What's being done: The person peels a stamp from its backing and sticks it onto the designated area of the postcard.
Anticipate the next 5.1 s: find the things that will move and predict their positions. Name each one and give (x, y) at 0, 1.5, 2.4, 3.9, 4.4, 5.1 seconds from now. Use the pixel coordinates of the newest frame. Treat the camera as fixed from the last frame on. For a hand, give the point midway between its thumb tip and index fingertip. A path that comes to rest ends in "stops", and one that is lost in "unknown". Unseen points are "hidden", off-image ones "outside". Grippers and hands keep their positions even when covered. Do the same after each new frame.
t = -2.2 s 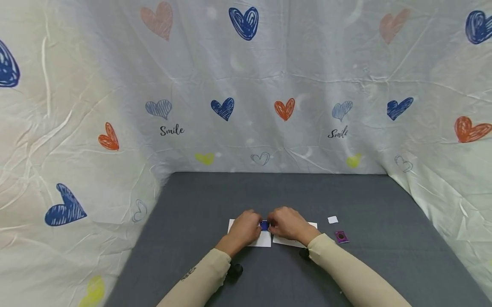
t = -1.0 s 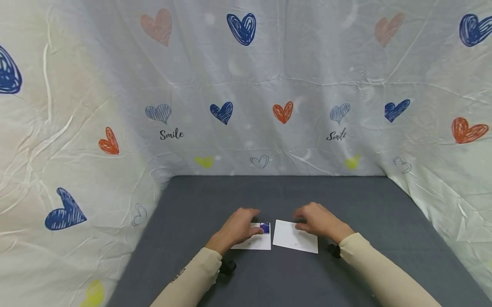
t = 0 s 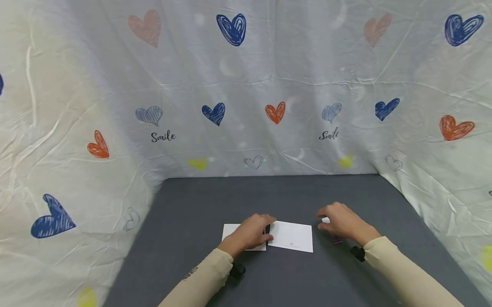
purple stamp: (337, 240) (334, 236) (335, 238) (319, 229) (309, 227) (296, 228)
left hand: (260, 226) (264, 230) (264, 230) (264, 228) (266, 225) (270, 224)
right hand: (301, 220) (317, 232) (320, 231) (303, 223) (294, 221) (283, 222)

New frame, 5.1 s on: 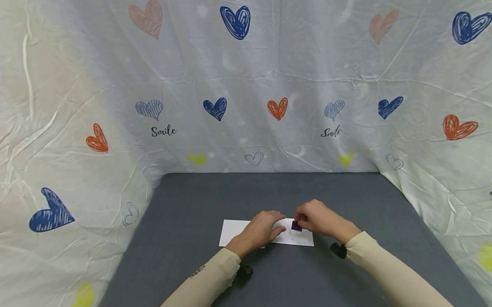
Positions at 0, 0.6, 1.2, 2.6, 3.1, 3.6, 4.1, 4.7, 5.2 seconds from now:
purple stamp: (297, 226) (290, 228) (287, 229) (282, 226) stops
right hand: (283, 220) (276, 222) (272, 223) stops

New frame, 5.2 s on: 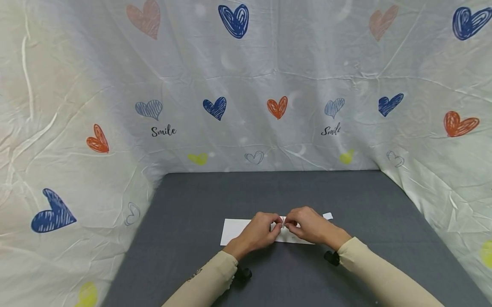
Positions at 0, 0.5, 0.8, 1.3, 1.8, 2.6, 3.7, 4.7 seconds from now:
small white backing paper: hidden (287, 220) (290, 219) (307, 211) (320, 216) (330, 225) hidden hidden
right hand: (270, 224) (274, 220) (279, 217) (296, 211) (308, 216) (321, 224) (300, 212) (277, 222)

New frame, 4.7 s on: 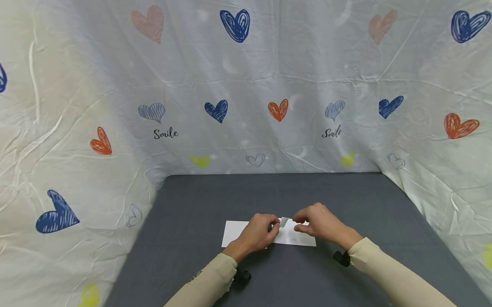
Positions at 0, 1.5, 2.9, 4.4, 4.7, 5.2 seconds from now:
purple stamp: (284, 222) (286, 223) (290, 223) (308, 222) stops
left hand: (264, 223) (270, 226) (270, 217) (288, 215) stops
right hand: (278, 224) (272, 223) (278, 219) (296, 216) stops

